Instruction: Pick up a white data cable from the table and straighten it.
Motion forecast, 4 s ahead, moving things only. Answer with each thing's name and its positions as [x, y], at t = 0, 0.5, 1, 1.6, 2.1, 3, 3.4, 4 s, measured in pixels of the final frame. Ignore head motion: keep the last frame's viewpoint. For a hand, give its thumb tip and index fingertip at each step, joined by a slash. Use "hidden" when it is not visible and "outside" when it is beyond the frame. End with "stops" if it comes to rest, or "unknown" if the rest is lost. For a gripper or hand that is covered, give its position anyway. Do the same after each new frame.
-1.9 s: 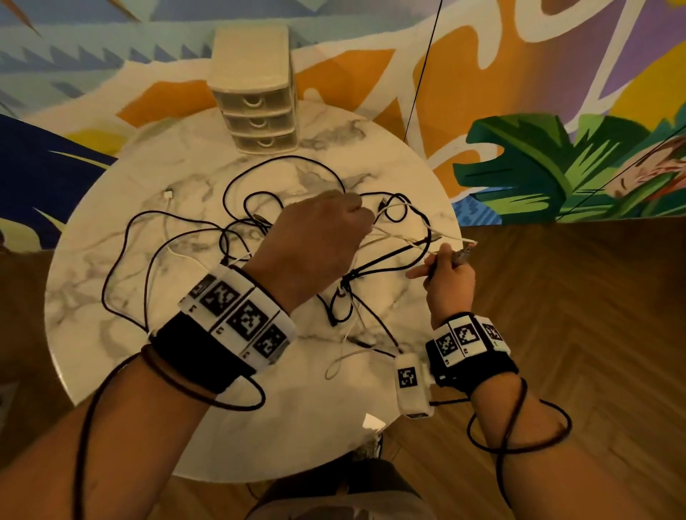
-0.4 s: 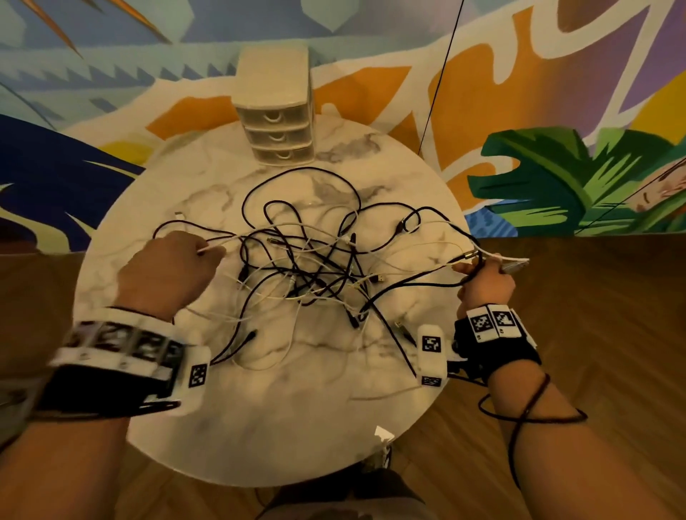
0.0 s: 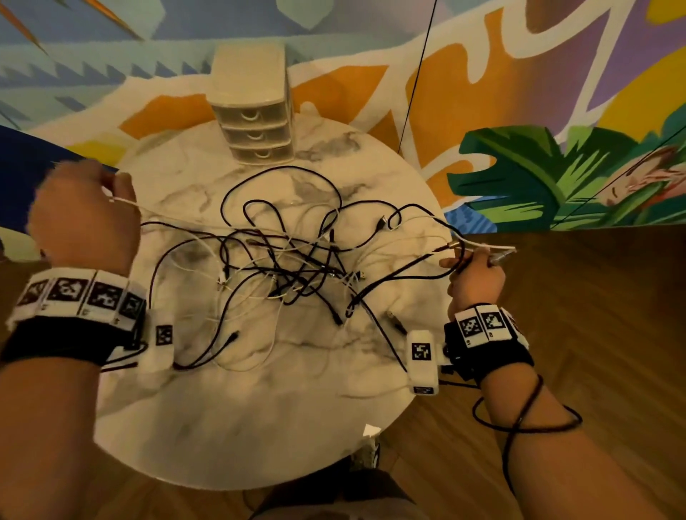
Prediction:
white data cable: [289, 240] [395, 245] [401, 247] [405, 220] [410, 249] [372, 259] [382, 264] [372, 234]
dark red cable: [482, 261] [472, 253] [464, 249] [439, 248] [508, 246] [397, 264] [403, 270] [453, 257]
left hand: [125, 172]/[122, 190] [352, 272]/[346, 270] [374, 264]/[371, 274] [360, 230]/[359, 239] [269, 267]/[261, 270] [335, 240]/[330, 226] [353, 247]/[348, 250] [274, 221]/[263, 242]
right hand: [484, 247]/[459, 258] [464, 233]/[443, 256] [452, 227]/[428, 257] [428, 228]/[400, 258] [507, 226]/[482, 247] [374, 235]/[344, 280] [383, 246]/[363, 298] [431, 231]/[423, 247]

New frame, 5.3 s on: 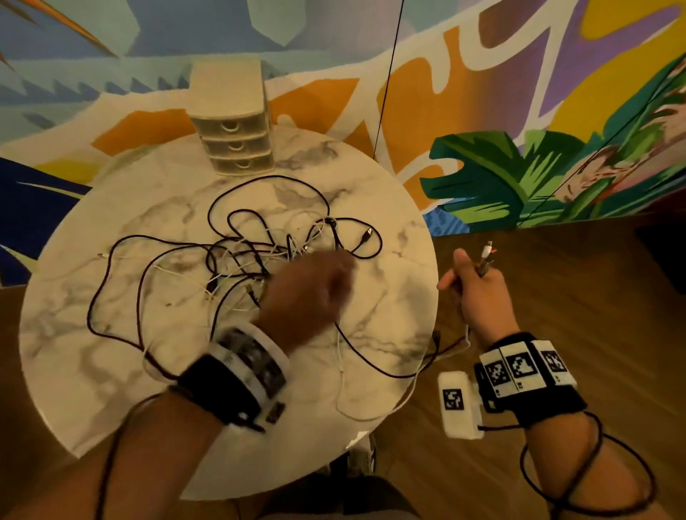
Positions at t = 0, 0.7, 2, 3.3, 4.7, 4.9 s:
white data cable: [402, 402] [392, 405] [401, 176] [431, 182] [486, 181] [481, 177]
dark red cable: [477, 273] [459, 277] [472, 258] [496, 262] stops
left hand: [349, 270]/[354, 268] [346, 311]/[371, 274] [263, 150]/[259, 167] [310, 208]/[303, 219] [361, 214]/[351, 233] [311, 179]/[306, 190]
right hand: [461, 249]/[442, 287] [443, 256]/[423, 295] [541, 187]/[527, 196] [583, 180]/[570, 189] [558, 151]/[531, 166] [578, 170]/[555, 180]

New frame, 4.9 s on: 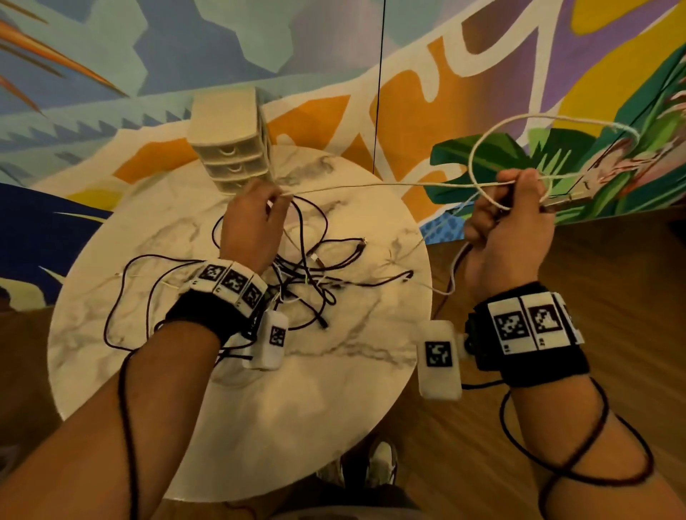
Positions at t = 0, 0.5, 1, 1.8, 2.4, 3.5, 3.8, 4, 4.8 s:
white data cable: [439, 185] [425, 190] [308, 162] [268, 227] [469, 266] [420, 208] [428, 217] [407, 209] [455, 212]
dark red cable: [457, 266] [442, 273] [376, 249] [434, 273] [460, 275] [436, 218] [493, 287] [444, 219] [492, 264]
left hand: [286, 196]/[285, 207] [259, 133]/[271, 160] [266, 113]/[285, 153] [66, 93]/[105, 119] [463, 304]/[463, 295] [392, 252]/[389, 254] [286, 238]/[290, 251] [365, 198]/[362, 206] [337, 262]/[335, 277]
right hand: [529, 173]/[502, 185] [503, 191]/[477, 198] [364, 235]/[354, 260] [438, 240]/[417, 266] [511, 190]/[479, 225] [408, 207]/[381, 228] [583, 184]/[540, 186] [425, 204]/[387, 214] [587, 160]/[574, 158]

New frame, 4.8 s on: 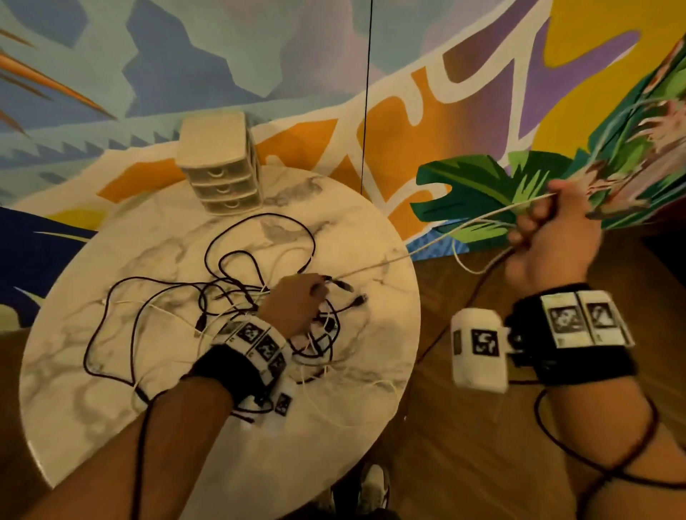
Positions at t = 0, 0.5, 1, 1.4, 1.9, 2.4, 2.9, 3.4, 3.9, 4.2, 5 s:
white data cable: [439, 238] [371, 274] [364, 235] [389, 224] [405, 227] [400, 229] [366, 288] [329, 239] [338, 247] [344, 205] [368, 267]
dark red cable: [477, 289] [465, 249] [447, 202] [463, 265] [466, 266] [438, 284] [419, 256] [396, 250] [412, 250] [416, 255] [444, 242]
left hand: [325, 286]/[322, 301] [318, 224]/[308, 243] [303, 281]/[302, 286] [245, 318]/[242, 315] [328, 290]/[327, 298] [316, 334]/[318, 329] [325, 322]/[321, 325] [301, 224]/[304, 239] [279, 250]/[260, 263] [253, 176]/[249, 219] [354, 252]/[359, 282]
right hand: [562, 191]/[550, 190] [437, 221]/[407, 250] [424, 186]/[393, 210] [527, 158]/[500, 172] [540, 175]/[502, 171] [482, 201]/[464, 216] [396, 244]/[393, 270] [353, 238]/[338, 255] [378, 237]/[377, 263] [380, 243]/[369, 261] [409, 224]/[393, 265]

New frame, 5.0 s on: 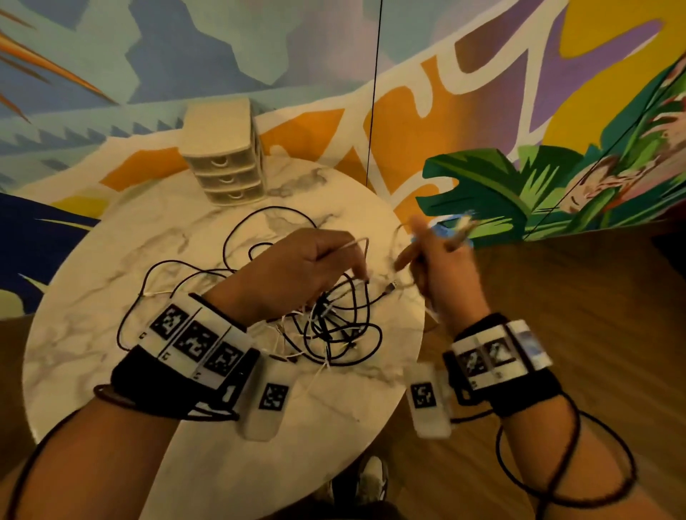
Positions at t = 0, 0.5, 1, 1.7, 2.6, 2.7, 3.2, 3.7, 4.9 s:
white data cable: [375, 263] [359, 253] [395, 248] [346, 243] [399, 287] [413, 288] [450, 299] [534, 282] [546, 314]
dark red cable: [454, 238] [420, 265] [436, 300] [455, 236] [445, 314] [448, 315] [473, 335] [504, 387] [561, 362]
left hand: [362, 247]/[366, 278] [302, 205]/[330, 221] [409, 316]/[393, 302] [308, 145]/[333, 177] [127, 205]/[140, 218] [188, 241]/[169, 233] [412, 338]/[404, 302] [314, 321]/[301, 310] [468, 241]/[464, 261]
right hand: [418, 218]/[401, 260] [377, 269]/[367, 289] [402, 224]/[388, 238] [408, 213]/[389, 222] [451, 230]/[443, 252] [456, 223]/[451, 251] [503, 221]/[490, 251] [660, 214]/[617, 238] [666, 248]/[631, 270]

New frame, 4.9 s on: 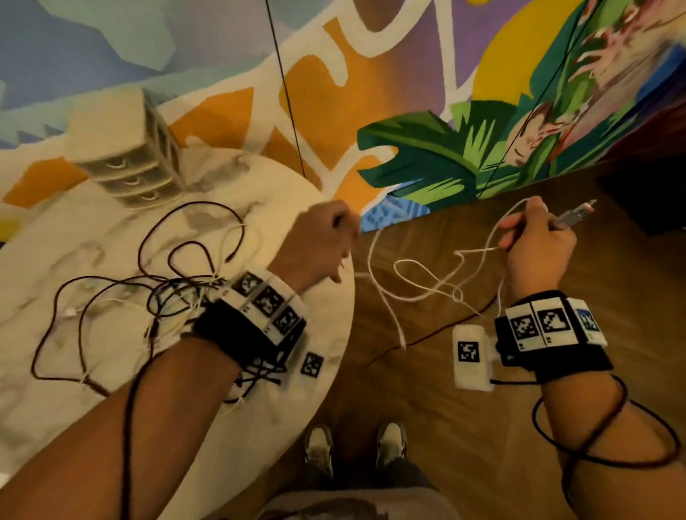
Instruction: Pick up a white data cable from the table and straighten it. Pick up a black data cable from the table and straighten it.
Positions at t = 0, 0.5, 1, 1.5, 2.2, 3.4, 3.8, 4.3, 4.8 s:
white data cable: [434, 279] [506, 298] [522, 289] [553, 269] [483, 303] [411, 367] [372, 346] [353, 324] [341, 326]
black data cable: [270, 309] [270, 309] [270, 309] [270, 309] [270, 309] [270, 309] [294, 287] [271, 278] [251, 275]
dark red cable: [456, 324] [551, 304] [603, 290] [554, 258] [499, 282] [420, 355] [402, 330] [367, 272] [337, 254]
left hand: [352, 216]/[352, 237] [496, 243]/[496, 257] [415, 317]/[417, 293] [609, 193]/[623, 210] [530, 195]/[522, 223] [442, 302]/[435, 296] [302, 280]/[295, 277] [335, 288]/[338, 276] [314, 279]/[318, 279]
right hand: [538, 197]/[506, 223] [562, 191]/[529, 220] outside/[617, 187] [625, 127]/[573, 143] [469, 302]/[463, 288] [401, 313]/[387, 306] [387, 284]/[371, 301] [334, 259]/[317, 262] [304, 243]/[283, 257]

